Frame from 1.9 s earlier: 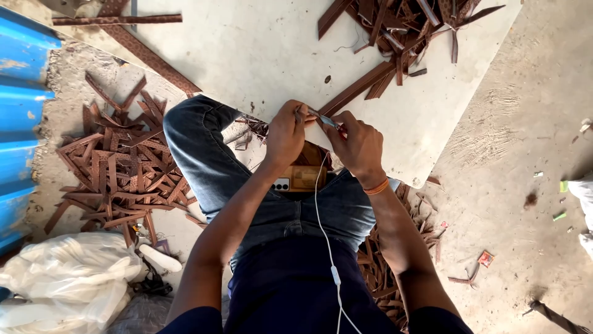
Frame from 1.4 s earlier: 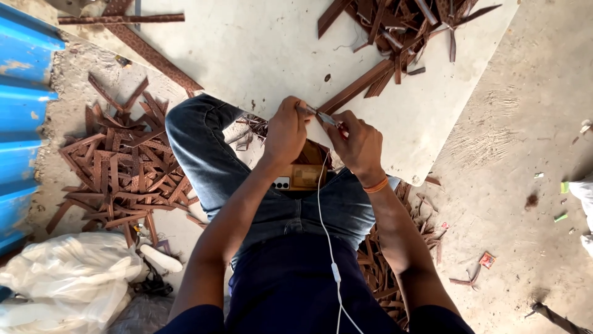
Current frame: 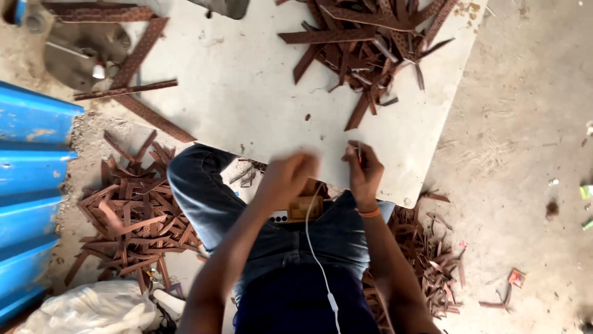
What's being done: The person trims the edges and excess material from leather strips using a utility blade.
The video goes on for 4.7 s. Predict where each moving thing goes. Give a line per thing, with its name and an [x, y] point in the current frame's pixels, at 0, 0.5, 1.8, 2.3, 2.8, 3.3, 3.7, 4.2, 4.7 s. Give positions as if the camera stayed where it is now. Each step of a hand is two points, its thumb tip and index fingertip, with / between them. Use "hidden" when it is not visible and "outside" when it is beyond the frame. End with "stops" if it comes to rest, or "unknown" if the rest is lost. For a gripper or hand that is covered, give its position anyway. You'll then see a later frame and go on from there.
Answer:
red-handled thread snips: [359, 154] [357, 153] [356, 153] [346, 151] [334, 135] [321, 157] [342, 150] [324, 151] [322, 149]
brown Y-shaped leather strap: [320, 37] [321, 38] [288, 96] [295, 127] [292, 128] [305, 135] [310, 137] stops
left hand: [313, 158]/[313, 158] [324, 51]/[328, 42] [287, 109]/[287, 98] [299, 140]/[294, 127] [297, 142]/[291, 129] [306, 155]/[304, 136] [308, 144]/[306, 141] stops
right hand: [345, 149]/[346, 141] [350, 144]/[346, 142] [346, 146]/[344, 143] [344, 144]/[347, 142] [326, 134]/[329, 120] [308, 154]/[308, 148] [326, 147]/[333, 132] [325, 152]/[324, 143] [323, 148]/[323, 143]

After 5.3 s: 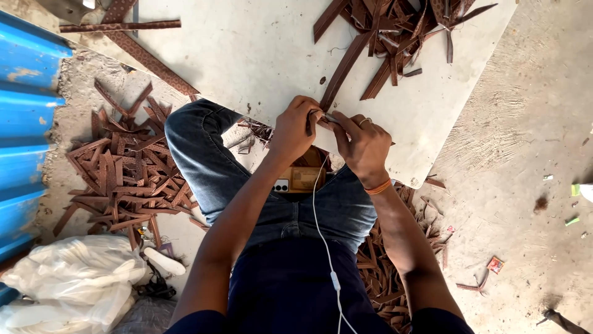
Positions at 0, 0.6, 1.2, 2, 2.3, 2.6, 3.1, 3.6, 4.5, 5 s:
left hand: [319, 113]/[316, 112] [318, 117]/[315, 114] [323, 129]/[316, 127] [320, 115]/[317, 113] [310, 109]/[312, 109] [311, 109]/[311, 111] [312, 109]/[311, 109] [312, 112]/[311, 112] [305, 108]/[303, 109] [303, 108]/[302, 109]

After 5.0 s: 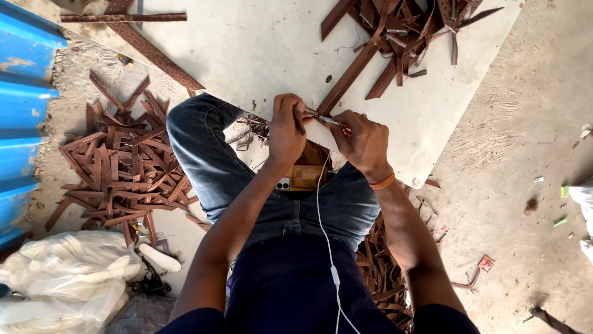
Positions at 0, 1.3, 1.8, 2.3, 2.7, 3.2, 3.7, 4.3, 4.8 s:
red-handled thread snips: [336, 124] [334, 122] [332, 123] [334, 122] [333, 123] [333, 123] [340, 142] [369, 126] [378, 117]
brown Y-shaped leather strap: [322, 111] [322, 112] [320, 112] [321, 111] [321, 112] [321, 114] [322, 124] hidden hidden
left hand: [303, 106]/[303, 107] [305, 111]/[303, 110] [299, 107]/[301, 108] [299, 107]/[301, 108] [301, 111]/[301, 110] [301, 113]/[301, 111] [212, 130]/[218, 128] [304, 156]/[305, 154] outside
right hand: [330, 124]/[338, 120] [326, 121]/[336, 117] [323, 123]/[334, 119] [327, 124]/[337, 118] [324, 121]/[334, 118] [324, 123]/[334, 119] [319, 143]/[332, 130] [355, 122]/[366, 111] [360, 115]/[372, 102]

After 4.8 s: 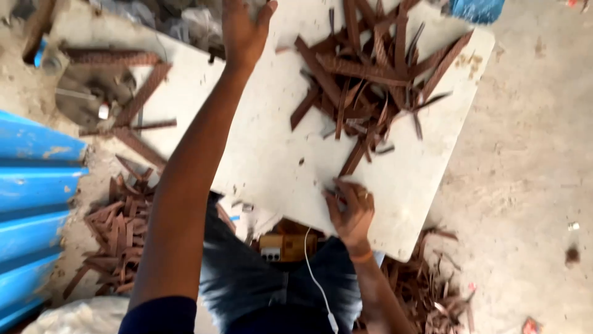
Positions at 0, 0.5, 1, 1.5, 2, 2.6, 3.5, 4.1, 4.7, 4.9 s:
red-handled thread snips: [337, 198] [332, 192] [332, 199] [337, 230] [353, 268] stops
translucent red water bottle: hidden hidden [229, 28] [273, 199] [296, 259] [285, 257] [294, 240] [289, 234] [301, 231] [312, 232]
red bottle cap: hidden hidden outside [277, 185] [298, 245] [281, 261] [302, 247] [306, 252] [329, 253] [296, 287]
right hand: [327, 192]/[335, 179] [325, 192]/[333, 179] [325, 196]/[332, 184] [316, 233]/[341, 206] [265, 276]/[313, 217] [258, 277]/[288, 215] [277, 248]/[303, 208] [284, 249]/[315, 201] [302, 242]/[330, 200] [302, 236]/[317, 201]

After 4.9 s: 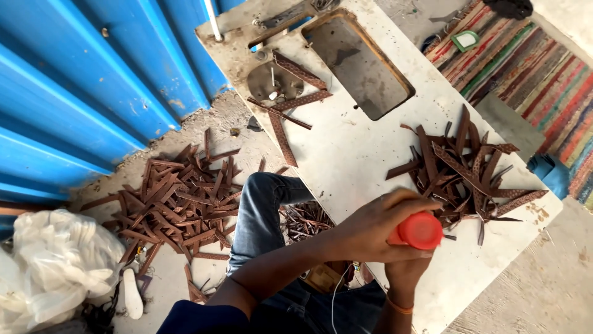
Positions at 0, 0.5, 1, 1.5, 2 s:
translucent red water bottle: [402, 234] [389, 223] [403, 224] [410, 237] [497, 290]
red bottle cap: [423, 230] [359, 163] [357, 169] [360, 167] [359, 161]
left hand: [427, 260]/[438, 207] [376, 174]/[363, 152] [370, 178]/[358, 159] [373, 177]/[362, 158] [371, 171]/[360, 151]
right hand: [395, 233]/[415, 213] [371, 233]/[411, 210] [375, 220]/[411, 205] [386, 229]/[414, 223] [452, 280]/[501, 290]

